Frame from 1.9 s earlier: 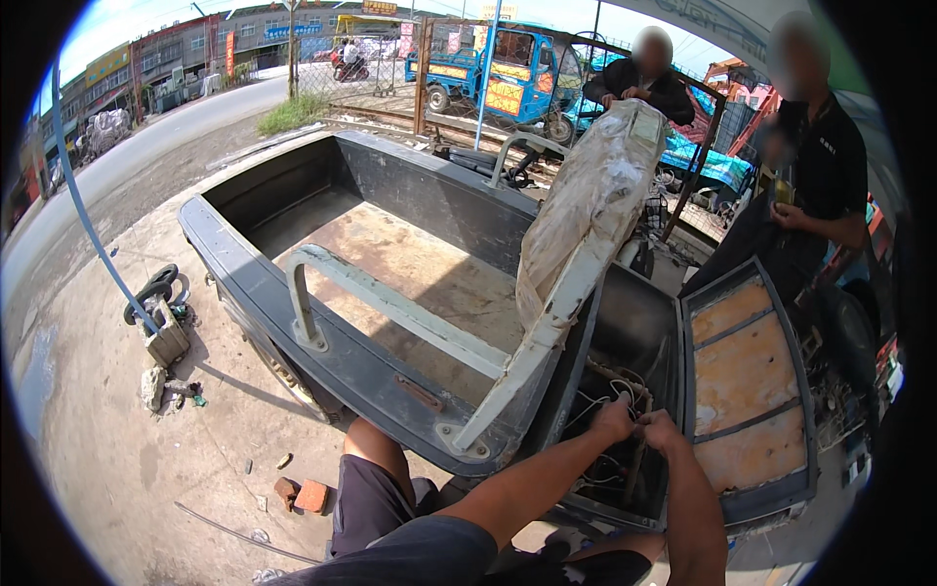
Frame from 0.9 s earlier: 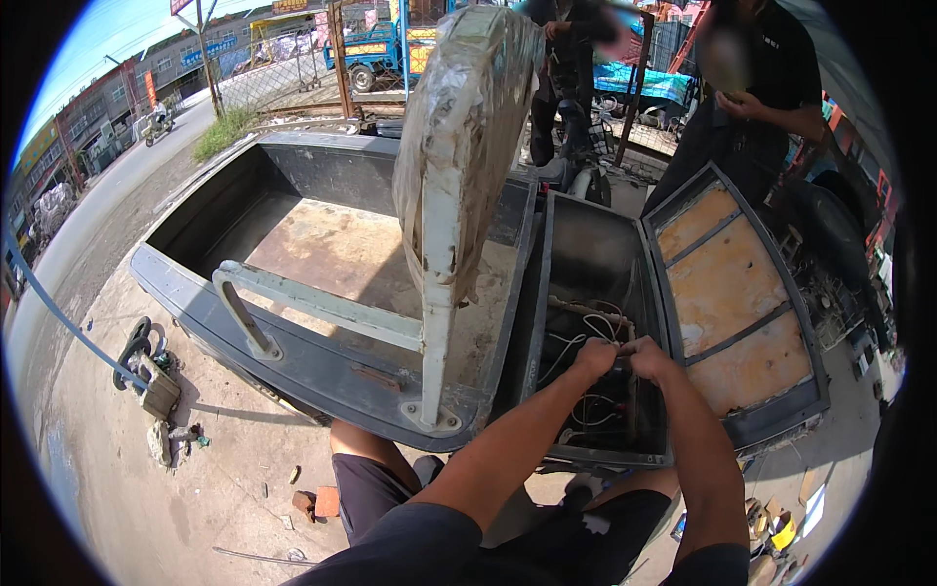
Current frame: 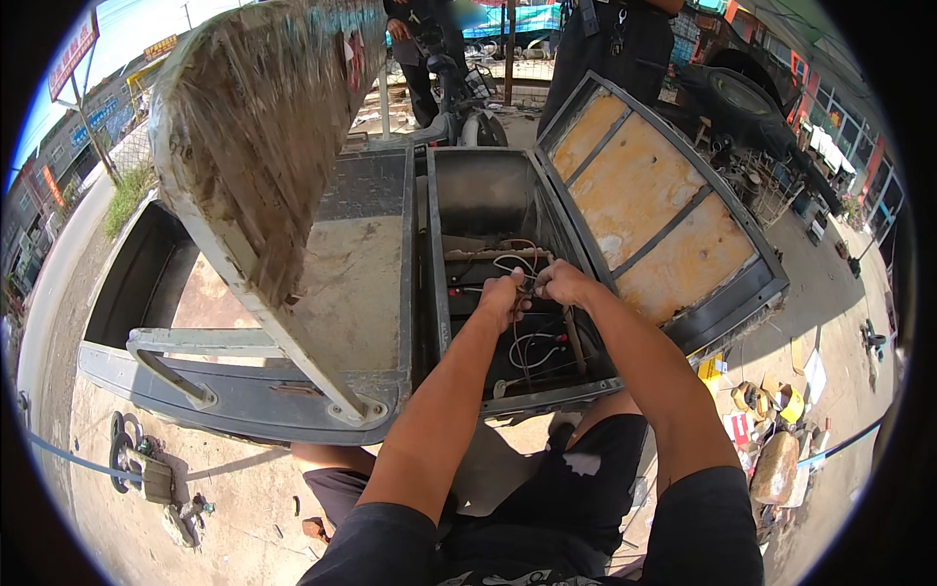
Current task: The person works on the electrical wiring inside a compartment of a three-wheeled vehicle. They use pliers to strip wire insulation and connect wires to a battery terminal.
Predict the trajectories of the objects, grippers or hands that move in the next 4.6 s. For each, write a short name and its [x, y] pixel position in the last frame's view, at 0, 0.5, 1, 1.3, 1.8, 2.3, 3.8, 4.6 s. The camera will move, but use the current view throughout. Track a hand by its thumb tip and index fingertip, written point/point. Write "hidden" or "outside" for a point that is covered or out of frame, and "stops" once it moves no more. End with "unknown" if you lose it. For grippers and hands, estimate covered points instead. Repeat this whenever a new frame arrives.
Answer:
roll of black electrical tape: [533, 286] [519, 292] [539, 293] [542, 290] [543, 302] [543, 294] [534, 294] [537, 309]
left hand: [520, 269]/[525, 286] [522, 284]/[516, 292] [530, 302]/[527, 302] [530, 304]/[525, 302] [527, 296]/[517, 301] stops
right hand: [542, 292]/[538, 290] [539, 295]/[536, 296] [543, 300]/[540, 300] [540, 298]/[540, 295] [537, 314]/[546, 311] [537, 286]/[551, 294] [544, 294]/[540, 295] [541, 313]/[552, 311]

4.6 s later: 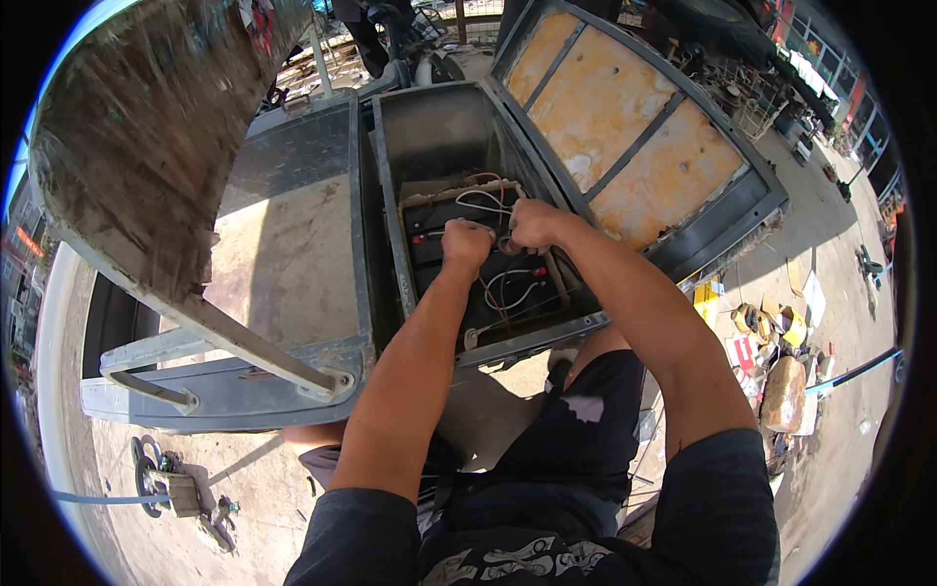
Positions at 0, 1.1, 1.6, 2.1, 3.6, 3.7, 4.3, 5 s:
roll of black electrical tape: [508, 245] [515, 224] [520, 222] [522, 235] [523, 229] [524, 229] [524, 223] [517, 240]
thin red and black wire lead: [499, 231] [504, 217] [510, 211] [513, 221] [508, 216] [509, 216] [515, 212] [511, 228]
left hand: [488, 232]/[487, 232] [502, 223]/[496, 236] [509, 233]/[507, 231] [506, 232]/[500, 230] [507, 221]/[504, 229] [507, 221]/[504, 230] [508, 234]/[506, 226] [499, 234]/[497, 234]
right hand: [512, 248]/[525, 245] [503, 216]/[511, 228] [517, 221]/[524, 224] [521, 248]/[525, 243] [511, 213]/[509, 219] [511, 214]/[510, 220] [515, 220]/[523, 227] [513, 250]/[521, 245]

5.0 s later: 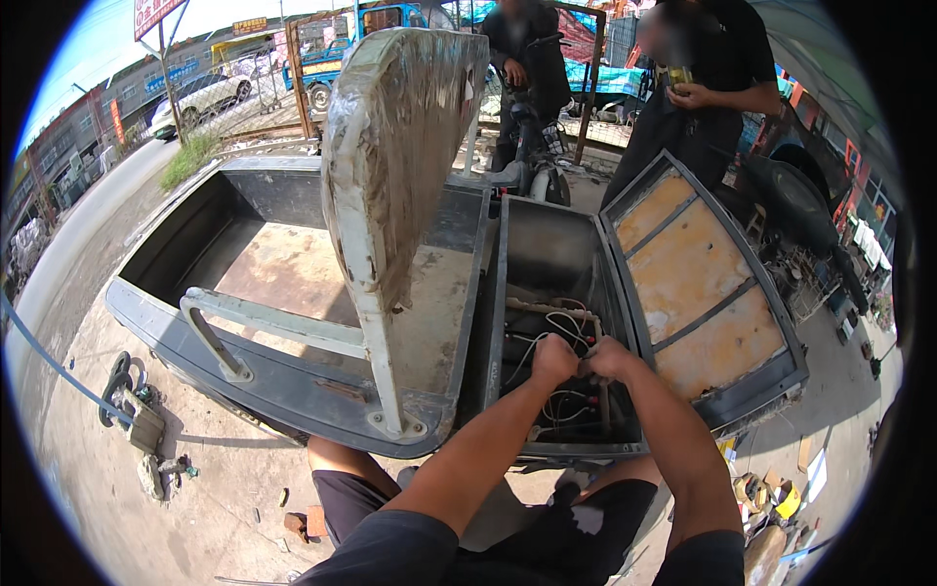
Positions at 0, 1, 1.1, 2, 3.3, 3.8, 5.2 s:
roll of black electrical tape: [584, 366] [585, 341] [586, 341] [588, 346] [593, 371] stops
thin red and black wire lead: [583, 355] [576, 349] [577, 349] [589, 335] [586, 354] [584, 363] [579, 370]
right hand: [579, 373]/[586, 372] [583, 333]/[584, 335] [579, 339]/[583, 338] [588, 335]/[587, 337] [580, 372]/[587, 372] [585, 372]/[590, 372] [590, 377]/[592, 373]

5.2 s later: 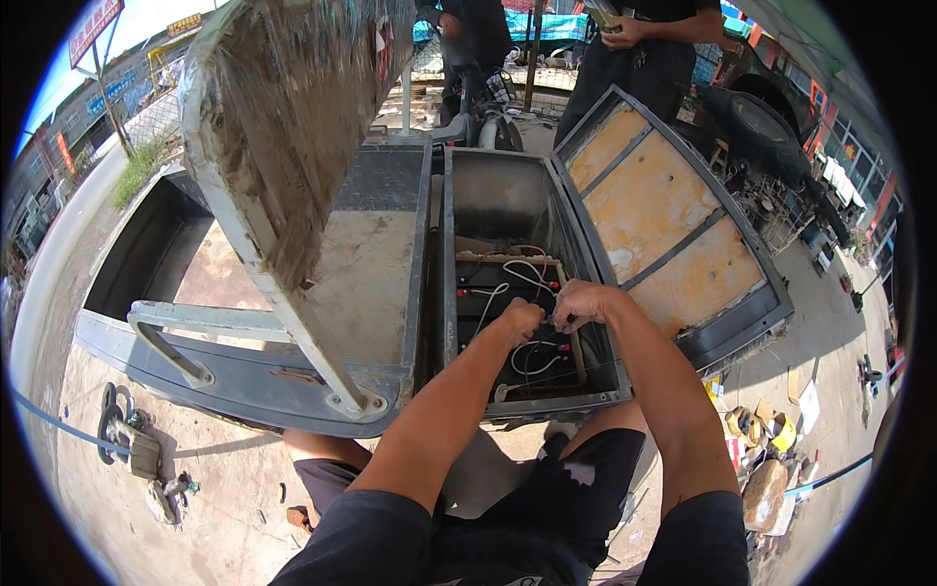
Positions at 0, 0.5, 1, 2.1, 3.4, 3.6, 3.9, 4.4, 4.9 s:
roll of black electrical tape: [561, 321] [562, 321] [550, 311] [555, 315] [556, 317] [555, 319] [556, 311] [551, 298] [538, 305]
thin red and black wire lead: [546, 318] [544, 312] [541, 306] [545, 305] [543, 305] [542, 306] [544, 300] [538, 296] [532, 302]
left hand: [543, 310]/[541, 322] [541, 312]/[540, 315] [538, 308]/[538, 312] [540, 308]/[541, 308] [539, 302]/[538, 306] [541, 303]/[539, 307] [538, 297]/[538, 301] [530, 298]/[535, 306] [521, 297]/[521, 303]
right hand: [557, 325]/[559, 320] [549, 313]/[558, 320] [547, 308]/[556, 315] [545, 307]/[544, 309] [549, 304]/[541, 311] [551, 312]/[547, 316] [554, 307]/[551, 312] [547, 286]/[546, 297] [532, 304]/[533, 311]

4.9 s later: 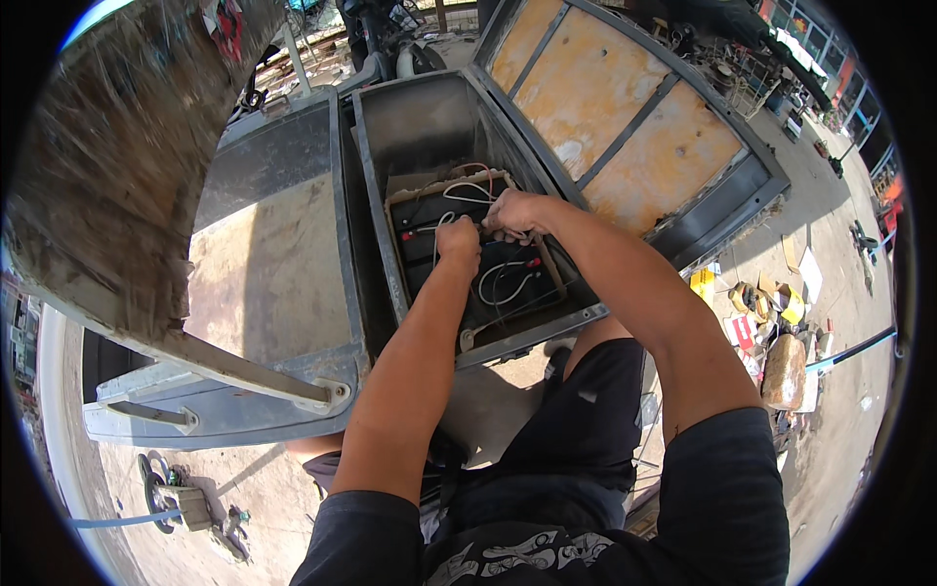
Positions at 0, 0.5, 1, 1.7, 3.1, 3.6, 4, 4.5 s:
roll of black electrical tape: [492, 226] [498, 220] [500, 221] hidden [453, 293] [362, 354] [342, 364] [370, 377]
left hand: [472, 222]/[474, 229] [483, 221]/[476, 225] [491, 223]/[488, 218] [486, 223]/[482, 233] [476, 331]/[459, 308] [373, 378]/[365, 377] [351, 383]/[344, 369] [433, 363]/[415, 350]
right hand: [485, 227]/[489, 234] [492, 216]/[501, 224] [494, 202]/[497, 218] [490, 168]/[507, 190] [451, 217]/[434, 251] [496, 280]/[457, 295] [681, 337]/[634, 353] [656, 407]/[649, 411]

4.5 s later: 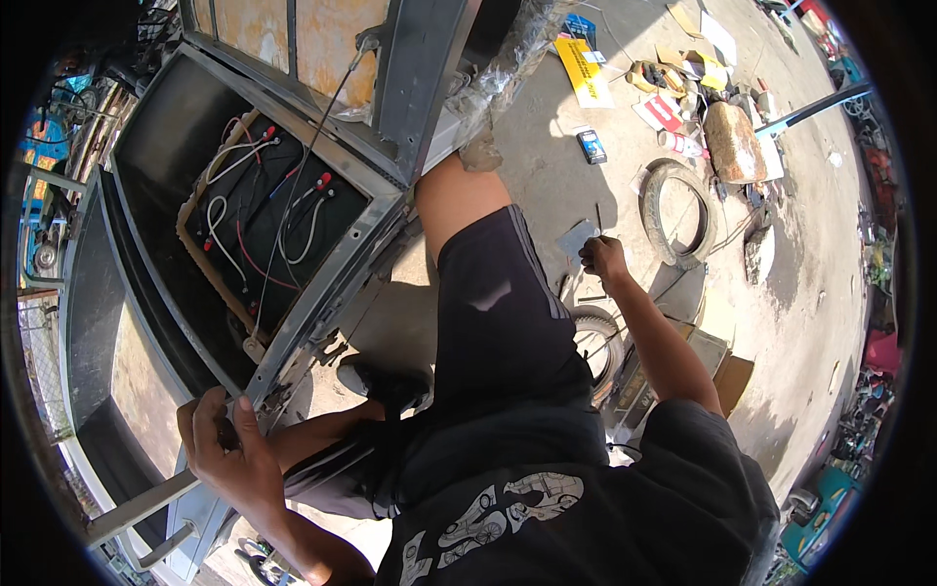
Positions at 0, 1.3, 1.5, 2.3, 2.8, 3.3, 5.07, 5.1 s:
roll of black electrical tape: [227, 428] [199, 437] stops
large metal scissors: [599, 239] [578, 272] [575, 276] [541, 94] [236, 106] [254, 121] [263, 132] [262, 132]
thin red and black wire lead: [284, 182] [294, 176] [324, 175] [323, 129] [304, 117] [299, 115] [294, 123] [294, 123]
left hand: [236, 401]/[219, 398] [283, 199]/[287, 164] [309, 192]/[317, 161] [301, 141]/[305, 125] [265, 126]/[271, 112] [264, 125]/[270, 121] stops
right hand: [589, 241]/[583, 248] [551, 297]/[562, 293] [561, 280]/[571, 271] [511, 159]/[528, 96] [244, 111]/[243, 72] [271, 128]/[275, 78] [296, 122]/[285, 105] [296, 122]/[285, 106]

